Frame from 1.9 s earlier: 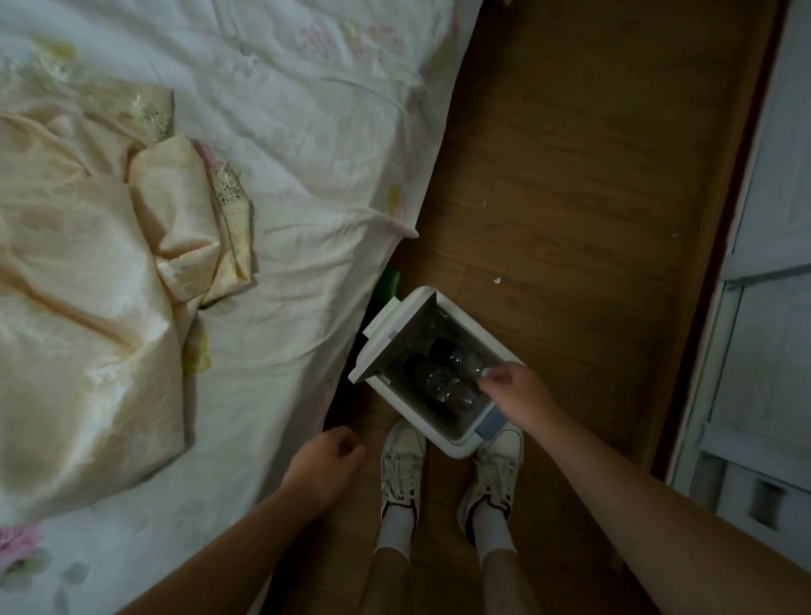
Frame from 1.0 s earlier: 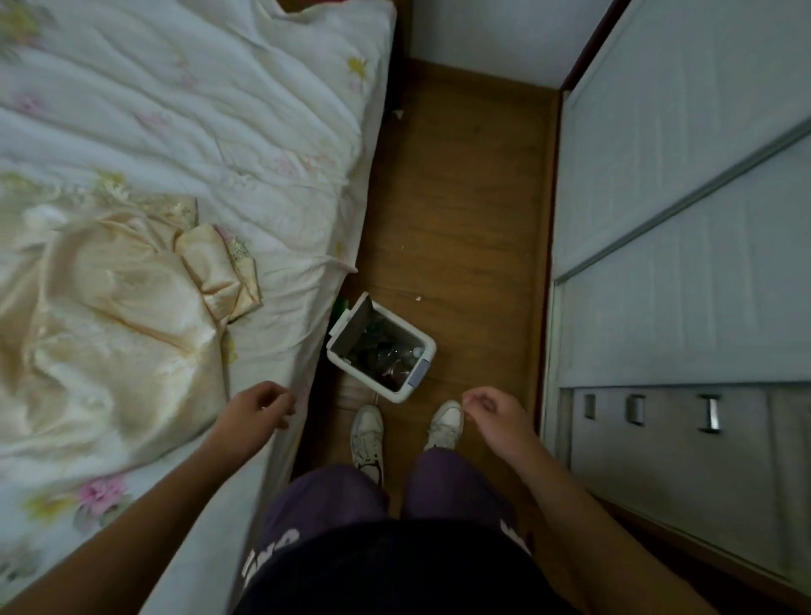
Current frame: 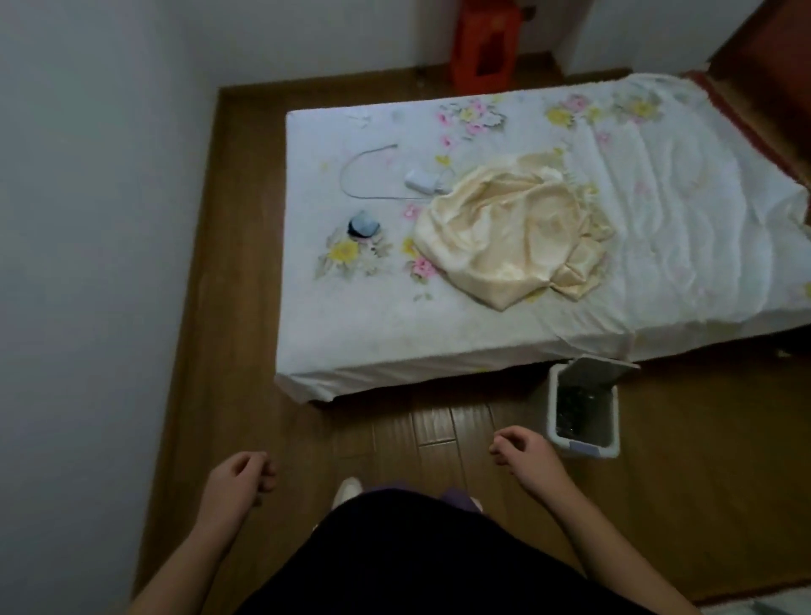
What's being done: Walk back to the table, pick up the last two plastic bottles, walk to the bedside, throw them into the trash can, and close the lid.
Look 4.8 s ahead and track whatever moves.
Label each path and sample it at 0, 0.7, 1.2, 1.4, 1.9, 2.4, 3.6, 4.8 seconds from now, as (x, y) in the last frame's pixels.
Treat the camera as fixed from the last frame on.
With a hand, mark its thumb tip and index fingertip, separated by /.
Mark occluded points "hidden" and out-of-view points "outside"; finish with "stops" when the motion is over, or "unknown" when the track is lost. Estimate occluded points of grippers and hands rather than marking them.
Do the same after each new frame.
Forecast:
left hand: (263, 457)/(276, 467) (46, 602)/outside (17, 505)/(24, 512) (6, 462)/(10, 467) (48, 291)/(50, 294) (98, 161)/(103, 168) (164, 24)/(167, 30) outside
right hand: (495, 441)/(489, 438) (331, 515)/(328, 525) (280, 401)/(281, 409) (212, 315)/(212, 325) (209, 240)/(209, 249) (237, 189)/(238, 197) (259, 59)/(258, 65) outside

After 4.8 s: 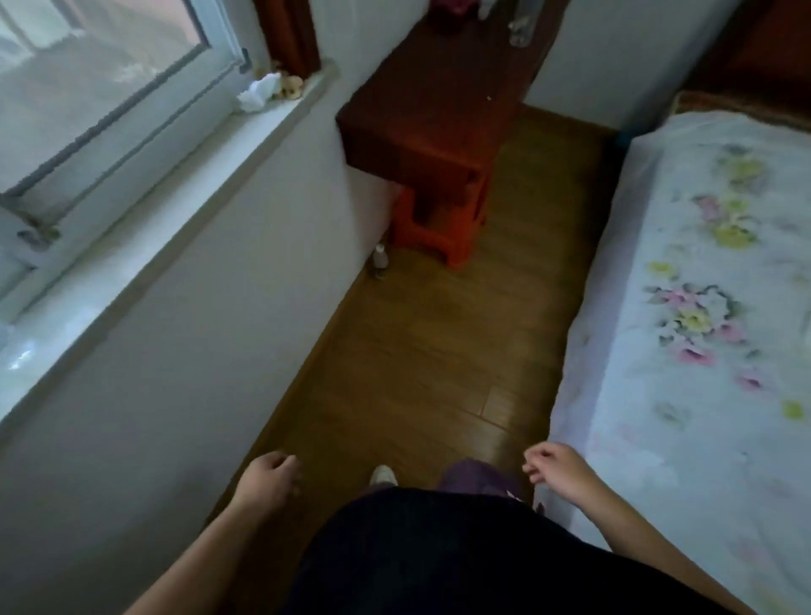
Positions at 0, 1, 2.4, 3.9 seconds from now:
left hand: (296, 459)/(297, 469) (409, 257)/(409, 266) (558, 124)/(562, 129) (545, 5)/(526, 18)
right hand: (527, 455)/(522, 464) (602, 230)/(594, 234) (699, 94)/(699, 96) outside

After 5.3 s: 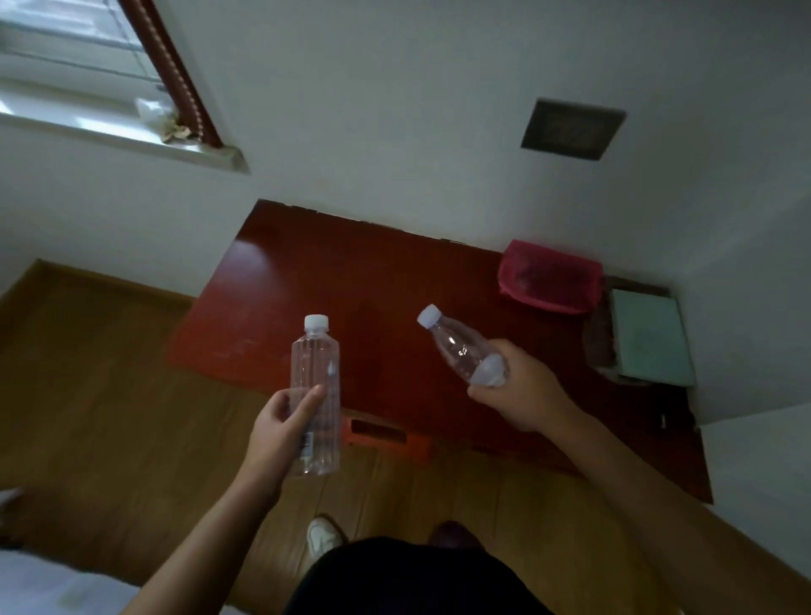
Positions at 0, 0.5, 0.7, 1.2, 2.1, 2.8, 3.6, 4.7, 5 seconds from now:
clear ribbed plastic bottle with white cap: (316, 399) (45, 549) outside outside outside outside outside outside hidden
plastic bottle with blue and white label: (473, 356) (249, 429) (174, 429) (98, 363) outside outside outside outside hidden
left hand: (325, 391)/(321, 397) (57, 544)/(38, 540) outside outside outside outside outside outside unknown
right hand: (469, 392)/(478, 351) (223, 456)/(244, 412) (135, 463)/(174, 412) (66, 386)/(89, 360) outside outside outside outside unknown

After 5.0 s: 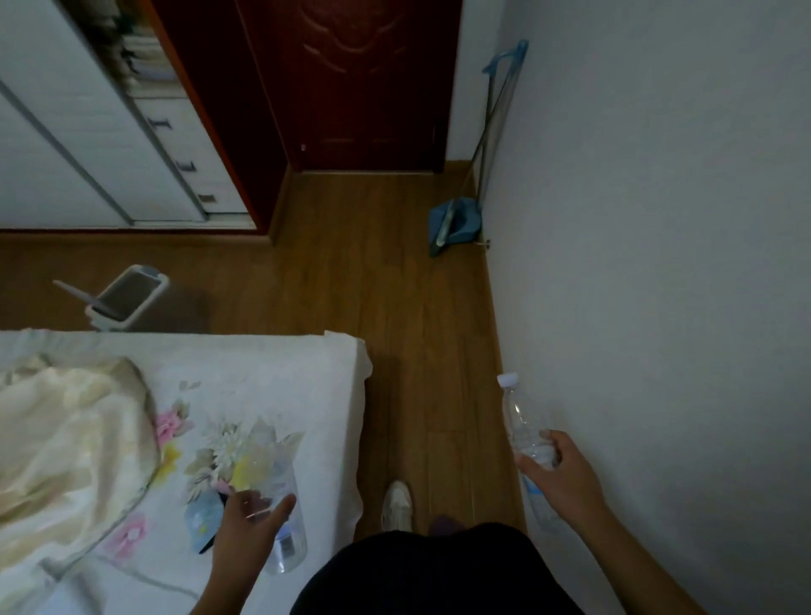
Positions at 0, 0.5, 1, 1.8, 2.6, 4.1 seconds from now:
clear ribbed plastic bottle with white cap: (272, 501) (338, 296) (300, 276) (248, 156) (186, 224) (30, 216)
plastic bottle with blue and white label: (532, 450) (539, 354) (456, 196) (388, 133) (189, 113) (39, 201)
left hand: (301, 499)/(269, 507) (354, 294)/(331, 291) (316, 266)/(294, 277) (260, 146)/(243, 155) (194, 212)/(189, 232) (34, 211)/(42, 228)
right hand: (514, 458)/(533, 438) (523, 353)/(544, 346) (447, 201)/(455, 193) (379, 136)/(388, 136) (189, 115)/(186, 117) (37, 201)/(39, 206)

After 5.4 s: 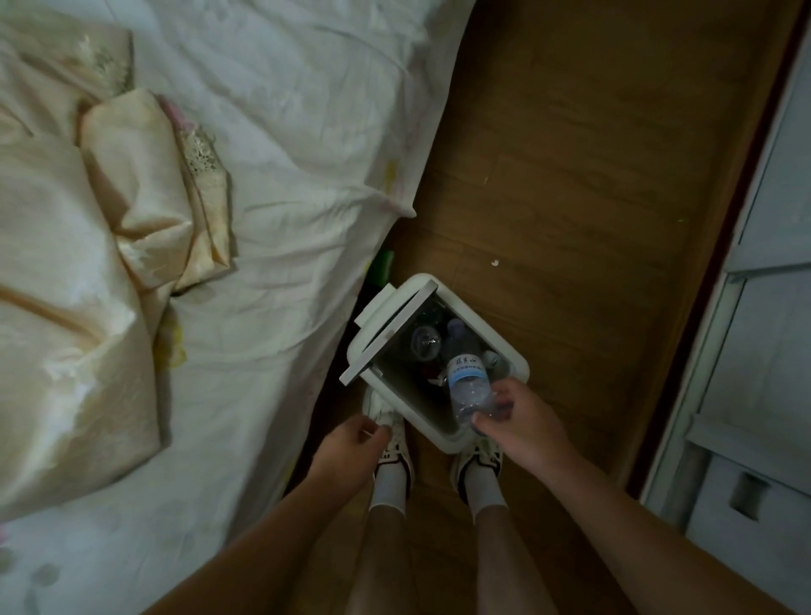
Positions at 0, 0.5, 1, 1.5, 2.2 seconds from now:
plastic bottle with blue and white label: (466, 374) (444, 377) (462, 358) (443, 343) hidden
grey trash can lid: (389, 332) (389, 332) (389, 332) (389, 332) (434, 379)
left hand: (387, 425)/(385, 432) (358, 438)/(357, 440) (373, 430)/(374, 436) (362, 444)/(361, 452) (353, 474)/(355, 483)
right hand: (474, 412)/(488, 383) (437, 398)/(446, 368) (486, 366)/(482, 346) (461, 348)/(456, 329) (482, 393)/(474, 364)

